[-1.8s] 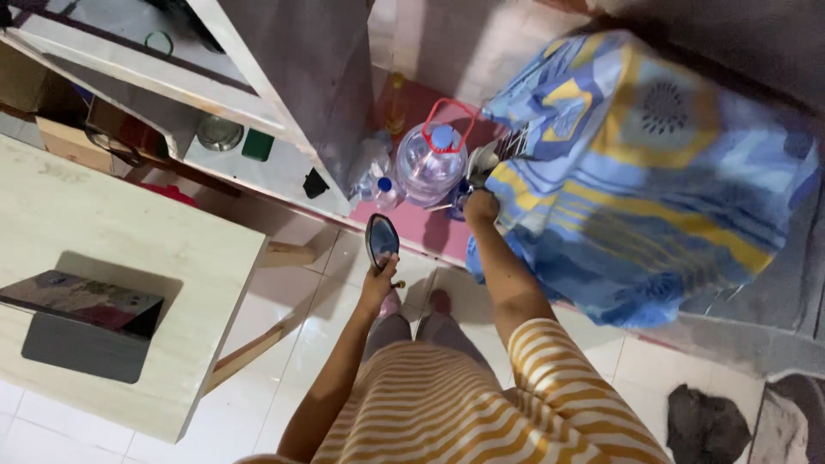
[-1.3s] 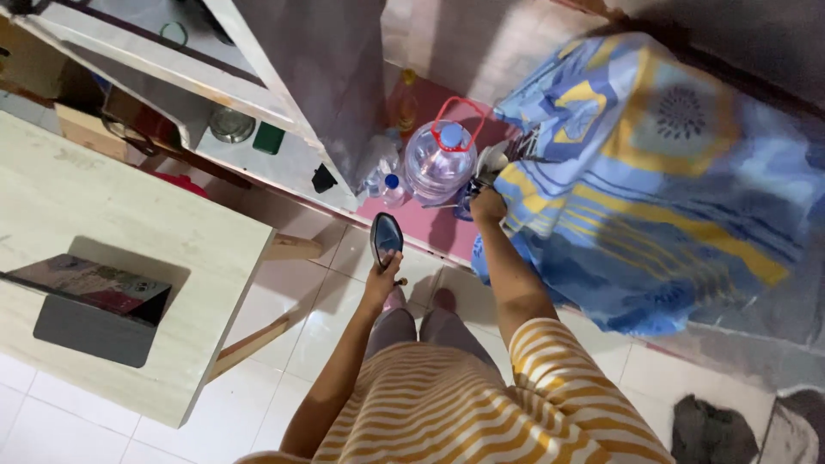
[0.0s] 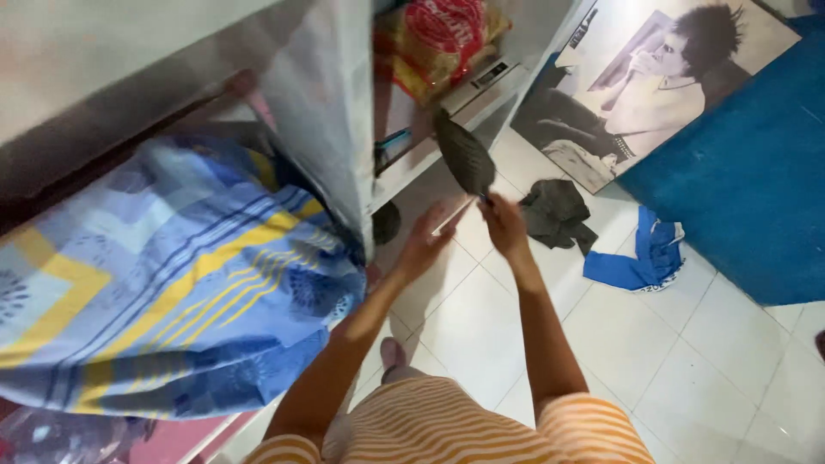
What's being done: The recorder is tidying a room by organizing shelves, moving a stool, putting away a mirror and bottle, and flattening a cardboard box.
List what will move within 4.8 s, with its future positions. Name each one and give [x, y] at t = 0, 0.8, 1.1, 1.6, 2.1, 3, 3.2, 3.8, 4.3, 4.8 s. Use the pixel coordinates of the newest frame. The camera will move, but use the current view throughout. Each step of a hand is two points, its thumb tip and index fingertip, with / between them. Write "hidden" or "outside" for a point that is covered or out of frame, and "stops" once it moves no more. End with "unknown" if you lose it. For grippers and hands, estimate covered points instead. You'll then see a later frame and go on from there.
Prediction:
blue and yellow patterned cloth: [174, 277] [174, 277] [174, 277] [174, 277] [174, 277] [174, 277] [174, 277] [174, 277] [142, 274] [52, 343]
left hand: [453, 232]/[449, 202] [351, 289]/[352, 273] [280, 341]/[276, 320] [208, 423]/[207, 416] [189, 388]/[171, 386] [153, 387]/[150, 378] [158, 380]/[145, 376] [170, 376]/[168, 373] [168, 374]/[160, 373] [130, 400]/[115, 401]
right hand: [479, 204]/[479, 199] [405, 131]/[411, 128] [350, 224]/[350, 215] [150, 376]/[132, 378] [173, 351]/[179, 347] [170, 366]/[172, 360] [163, 363]/[167, 358] [163, 367]/[167, 367] [151, 366]/[152, 360] outside

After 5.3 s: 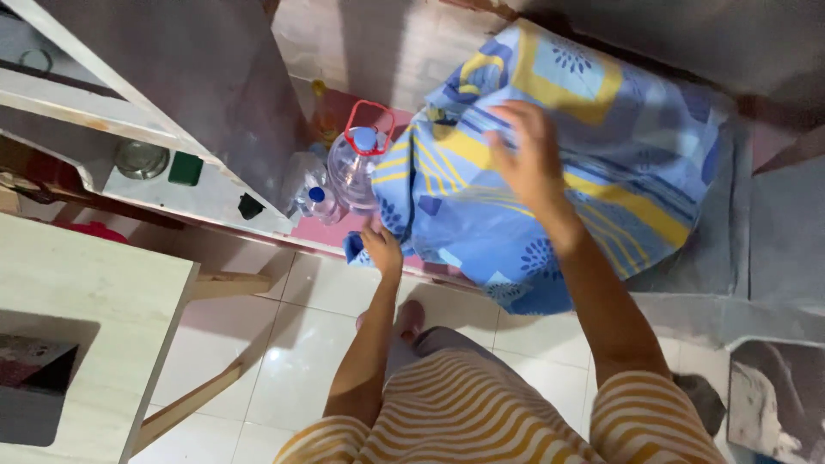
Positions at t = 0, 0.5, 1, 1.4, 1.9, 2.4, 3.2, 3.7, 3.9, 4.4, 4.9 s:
blue and yellow patterned cloth: [548, 174] [529, 173] [526, 180] [544, 182] [547, 179] [546, 183] [373, 247] stops
low pale wooden table: [80, 335] [80, 335] [80, 335] [80, 335] [80, 335] [80, 335] [80, 335] [80, 335] [80, 335] outside [48, 330]
left hand: [383, 225]/[369, 215] [412, 209]/[397, 185] [381, 217]/[365, 224] [430, 180]/[415, 161] [477, 102]/[470, 110] [420, 210]/[417, 183] outside [161, 462]/[156, 463] [168, 444]/[179, 439] [157, 449]/[186, 433] [201, 431]/[225, 416]
right hand: [490, 137]/[496, 111] [620, 252]/[642, 252] [604, 259]/[613, 264] [681, 248]/[700, 253] [683, 216]/[682, 216] [638, 208]/[663, 195] [216, 350]/[207, 337] [201, 292]/[217, 287] [212, 275]/[238, 269] [205, 285]/[212, 285] [234, 275]/[244, 278]

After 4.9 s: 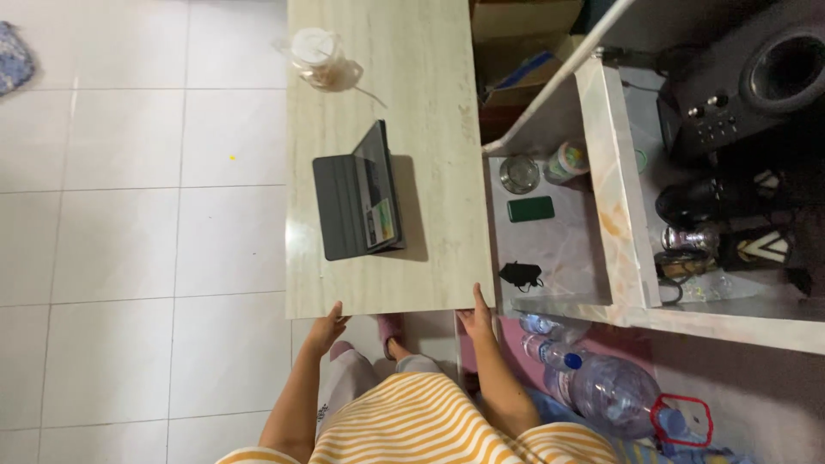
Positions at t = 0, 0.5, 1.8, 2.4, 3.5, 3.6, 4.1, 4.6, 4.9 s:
low pale wooden table: [384, 155] outside stops
open cardboard box: [528, 58] [528, 58] [528, 58] [528, 58] [539, 74] [553, 57] outside outside outside
left hand: [340, 300]/[347, 308] [302, 296]/[310, 299] [204, 105]/[220, 103] outside [489, 39]/[480, 42] [497, 19]/[487, 25] outside outside outside
right hand: [477, 283]/[468, 284] [441, 256]/[463, 245] [302, 94]/[316, 89] [427, 16]/[452, 37] [519, 116]/[514, 122] [529, 107]/[524, 114] outside outside outside

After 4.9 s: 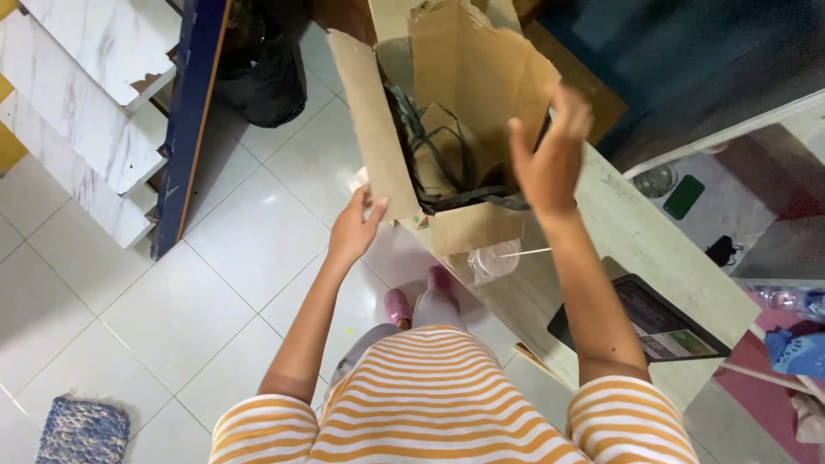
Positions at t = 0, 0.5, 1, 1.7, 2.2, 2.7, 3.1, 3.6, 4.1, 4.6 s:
open cardboard box: [451, 122] [462, 127] [462, 127] [462, 127] [459, 104] [455, 122] stops
bundle of black plastic straps: [438, 161] [439, 159] [492, 93] [428, 120] [424, 137] [463, 87] [491, 65] [444, 108] [470, 67] [267, 299]
left hand: [384, 197]/[368, 184] [354, 180]/[327, 149] [507, 134]/[466, 33] [423, 115]/[420, 78] [387, 137]/[369, 107] [472, 135]/[433, 43] [476, 103]/[474, 90] [448, 66]/[445, 57] [411, 162]/[363, 150] [240, 314]/[220, 294]
right hand: [500, 133]/[533, 96] [453, 194]/[448, 176] [486, 21]/[479, 32] [416, 134]/[416, 113] [408, 135]/[418, 110] [453, 94]/[461, 101] [507, 4]/[511, 4] [430, 115]/[427, 89] [458, 41]/[461, 60] [261, 316]/[253, 313]

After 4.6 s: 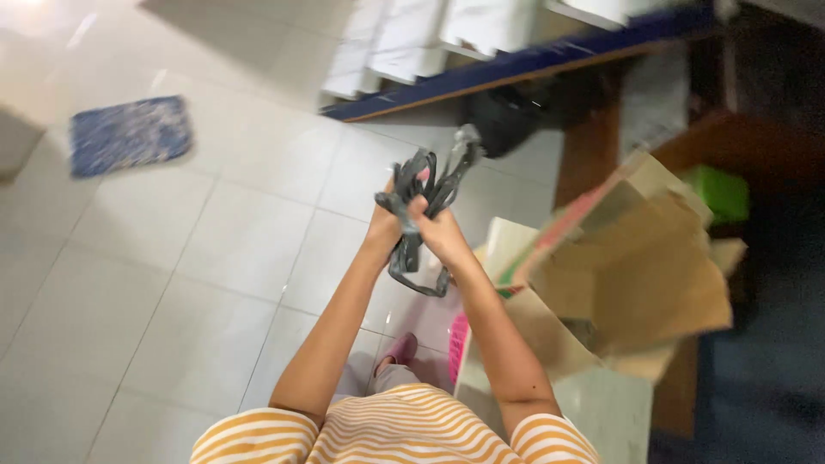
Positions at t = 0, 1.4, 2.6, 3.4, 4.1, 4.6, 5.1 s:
bundle of black plastic straps: [423, 206] outside outside hidden hidden hidden outside
left hand: [418, 192]/[417, 171] outside outside unknown
right hand: [414, 208]/[408, 201] outside outside unknown

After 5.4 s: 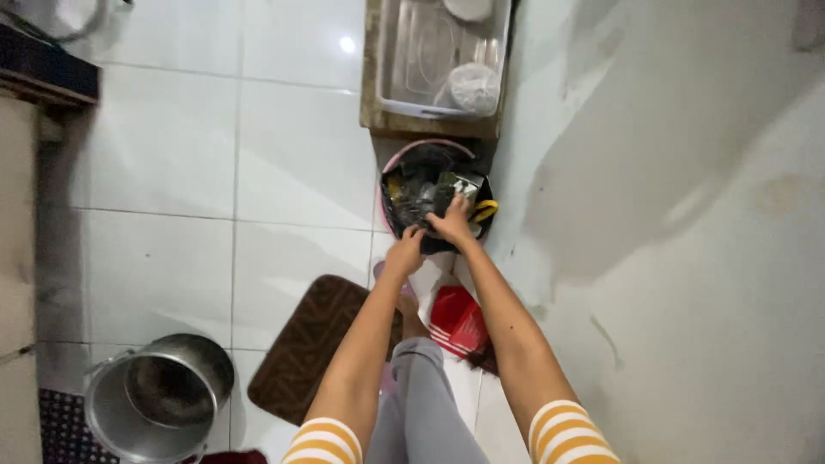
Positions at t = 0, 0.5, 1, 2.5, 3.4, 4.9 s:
bundle of black plastic straps: [447, 204] [435, 233] [426, 243] hidden hidden hidden
left hand: [424, 261]/[426, 232] [418, 270]/[419, 262] [427, 272]/[429, 266] outside outside outside
right hand: [435, 210]/[466, 188] [432, 243]/[435, 247] [430, 252]/[432, 248] outside outside outside

